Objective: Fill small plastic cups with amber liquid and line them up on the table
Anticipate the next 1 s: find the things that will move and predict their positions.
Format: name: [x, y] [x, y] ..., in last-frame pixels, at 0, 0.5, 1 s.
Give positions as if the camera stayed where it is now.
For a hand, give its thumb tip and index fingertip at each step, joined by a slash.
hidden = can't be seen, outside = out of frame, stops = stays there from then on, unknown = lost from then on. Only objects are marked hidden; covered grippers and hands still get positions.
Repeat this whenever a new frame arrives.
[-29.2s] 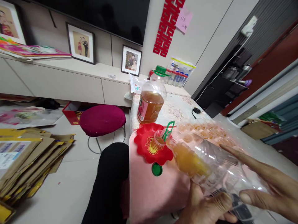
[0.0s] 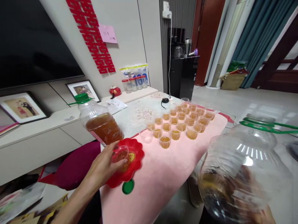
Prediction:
small clear plastic cup: [121, 159] [133, 151] [178, 149]
left hand: [127, 155]/[120, 142] [139, 150]/[129, 136] [183, 151]/[174, 133]

